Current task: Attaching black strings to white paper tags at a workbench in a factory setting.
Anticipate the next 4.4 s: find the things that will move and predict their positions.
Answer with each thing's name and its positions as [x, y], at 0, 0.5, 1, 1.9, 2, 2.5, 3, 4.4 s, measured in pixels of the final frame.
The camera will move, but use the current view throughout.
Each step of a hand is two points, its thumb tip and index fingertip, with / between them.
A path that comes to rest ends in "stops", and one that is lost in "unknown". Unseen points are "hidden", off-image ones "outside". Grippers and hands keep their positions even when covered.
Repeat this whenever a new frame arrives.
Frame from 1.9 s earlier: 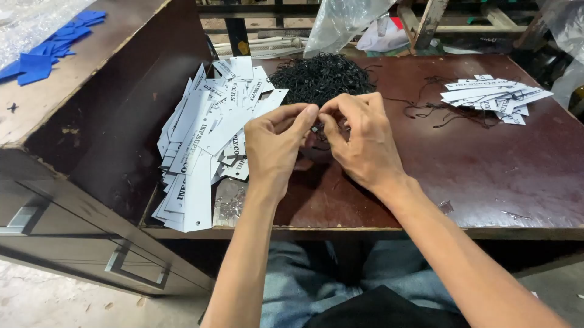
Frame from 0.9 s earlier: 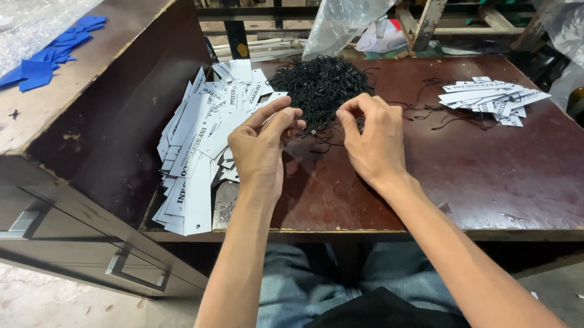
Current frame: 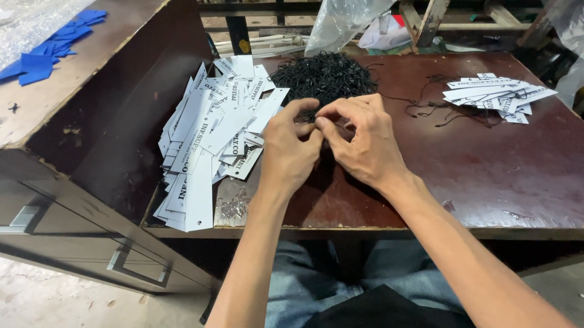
white printed paper tag: [227, 130] [227, 130] [227, 130] [227, 130] [227, 130] [236, 126] [244, 122] [300, 111]
thin black string: [318, 129] [319, 131] [317, 129] [327, 125] [334, 124] [332, 127] [332, 125] [334, 119]
left hand: [319, 129]/[321, 102] [320, 135]/[317, 105] [320, 124]/[316, 112] [316, 124]/[321, 117] [309, 126]/[313, 116] [240, 132]/[238, 120] [225, 103]/[227, 91] [294, 111]/[280, 100]
right hand: [323, 121]/[319, 120] [323, 117]/[322, 127] [317, 122]/[325, 128] [333, 111]/[336, 117] [335, 112]/[343, 118] [340, 123]/[344, 125] [331, 115]/[337, 110] [333, 106]/[333, 109]

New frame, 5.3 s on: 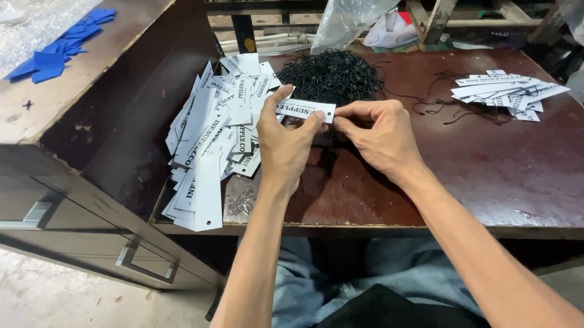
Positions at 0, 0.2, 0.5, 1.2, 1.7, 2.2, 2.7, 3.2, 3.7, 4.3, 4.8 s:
white printed paper tag: [305, 110] [306, 110] [308, 110] [305, 108] [307, 105] [301, 99] [306, 100] [297, 101] [306, 109] [329, 106] [342, 79]
thin black string: [333, 122] [335, 121] [336, 124] [337, 118] [357, 104] [349, 89] [333, 79] [286, 74] [285, 100] [305, 95] [418, 61]
left hand: [319, 115]/[291, 87] [318, 113]/[291, 87] [322, 114]/[291, 87] [309, 119]/[279, 85] [302, 107]/[298, 95] [296, 108]/[293, 102] [308, 101]/[292, 85] [305, 105]/[294, 106] [315, 109]/[309, 109] [332, 115]/[328, 113] [333, 104]/[318, 91]
right hand: [330, 118]/[326, 113] [328, 117]/[328, 111] [334, 123]/[329, 118] [339, 110]/[333, 116] [379, 93]/[370, 97] [396, 91]/[389, 93] [395, 91]/[391, 93] [406, 100]/[401, 98] [367, 119]/[358, 127] [354, 114]/[356, 111] [363, 105]/[362, 107]

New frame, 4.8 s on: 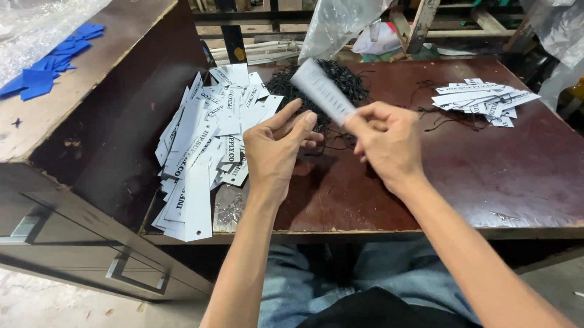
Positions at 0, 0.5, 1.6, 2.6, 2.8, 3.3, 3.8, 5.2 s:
white printed paper tag: [324, 92] [479, 68] [482, 112] stops
thin black string: [396, 74] [497, 42] hidden hidden hidden hidden hidden hidden
thin black string: hidden hidden hidden [323, 142] [318, 143] [317, 139] [320, 136] [318, 128]
left hand: [317, 116]/[303, 103] [316, 118]/[317, 117] [279, 122]/[283, 116] [304, 141]/[304, 140] [309, 142]/[315, 121] [305, 129]/[310, 124] [315, 134]/[318, 132] [322, 123]/[323, 125]
right hand: [346, 116]/[346, 118] [468, 90]/[458, 91] [333, 129]/[341, 118] [325, 131]/[332, 136] [319, 132]/[326, 135] [321, 133]/[329, 135] [324, 134]/[323, 133] [317, 124]/[316, 117]

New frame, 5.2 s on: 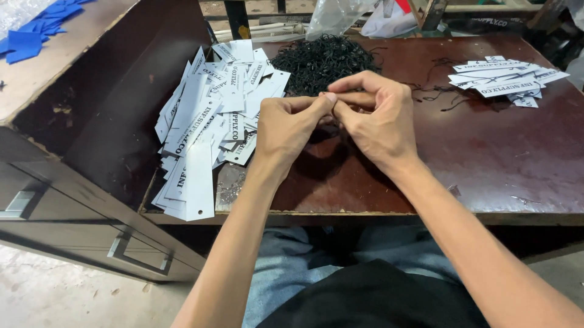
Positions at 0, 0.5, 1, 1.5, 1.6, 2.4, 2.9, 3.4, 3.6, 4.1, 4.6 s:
white printed paper tag: hidden hidden hidden hidden hidden hidden [319, 81] [322, 91] [326, 102] stops
thin black string: [328, 102] [322, 113] [323, 113] [321, 130] [321, 130] [330, 130] [331, 127] [353, 103] [349, 108] [346, 104] [340, 108]
left hand: [333, 96]/[334, 100] [303, 83]/[305, 80] [320, 96]/[317, 101] [298, 97]/[284, 93] [255, 98]/[244, 89] [248, 42]/[252, 28] [302, 107]/[295, 83] [301, 111]/[302, 92] [308, 106]/[307, 89] [334, 112]/[322, 84] [334, 107]/[341, 88]
right hand: [327, 97]/[327, 89] [340, 124]/[340, 115] [324, 121]/[325, 102] [329, 108]/[326, 103] [331, 107]/[328, 102] [329, 106]/[327, 109] [331, 105]/[327, 101] [352, 86]/[350, 81] [347, 92]/[345, 87] [347, 89]/[343, 84] [334, 101]/[330, 95]

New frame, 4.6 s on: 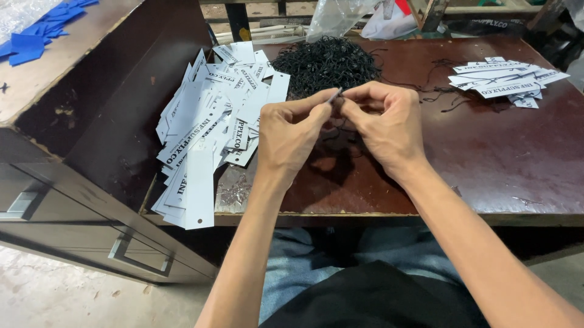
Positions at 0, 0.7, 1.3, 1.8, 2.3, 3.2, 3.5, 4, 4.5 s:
white printed paper tag: [327, 101] [321, 105] [321, 100] [317, 107] [320, 106] [322, 108] [325, 109] [330, 114] [313, 115]
left hand: [334, 108]/[340, 89] [339, 104]/[332, 87] [331, 93]/[336, 85] [333, 103]/[335, 89] [332, 96]/[334, 90] [332, 97]/[330, 97] [328, 98]/[329, 97] [327, 109]/[322, 88] [308, 102]/[261, 71]
right hand: [334, 102]/[330, 96] [339, 102]/[332, 96] [332, 102]/[327, 95] [333, 101]/[326, 98] [328, 99]/[326, 95] [337, 101]/[328, 95] [325, 99]/[326, 97] [335, 101]/[332, 99] [358, 92]/[364, 84]

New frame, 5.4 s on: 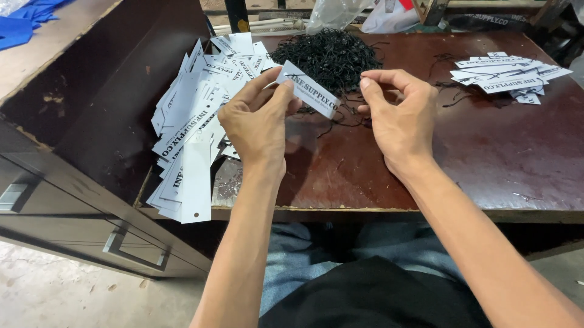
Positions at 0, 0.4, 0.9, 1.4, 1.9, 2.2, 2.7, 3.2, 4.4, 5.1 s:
white printed paper tag: [308, 89] [290, 65] [291, 69] [306, 85] [327, 71] [385, 47] [473, 72] stops
thin black string: [288, 77] [259, 79] [258, 77] [275, 73] [306, 48] hidden hidden hidden hidden hidden
left hand: [292, 87]/[279, 68] [272, 84]/[261, 79] [263, 80]/[256, 75] [276, 82]/[270, 70] [265, 78]/[261, 70] [264, 79]/[272, 76] [271, 81]/[283, 83] [308, 98]/[317, 101] [328, 97]/[329, 92] [329, 103]/[333, 96]
right hand: [364, 84]/[362, 73] [365, 84]/[364, 76] [351, 90]/[347, 81] [339, 97]/[337, 98] [356, 90]/[350, 95] [402, 75]/[400, 86] [390, 78]/[390, 71] [337, 111]/[338, 107] [329, 91]/[347, 85] [333, 92]/[354, 79]

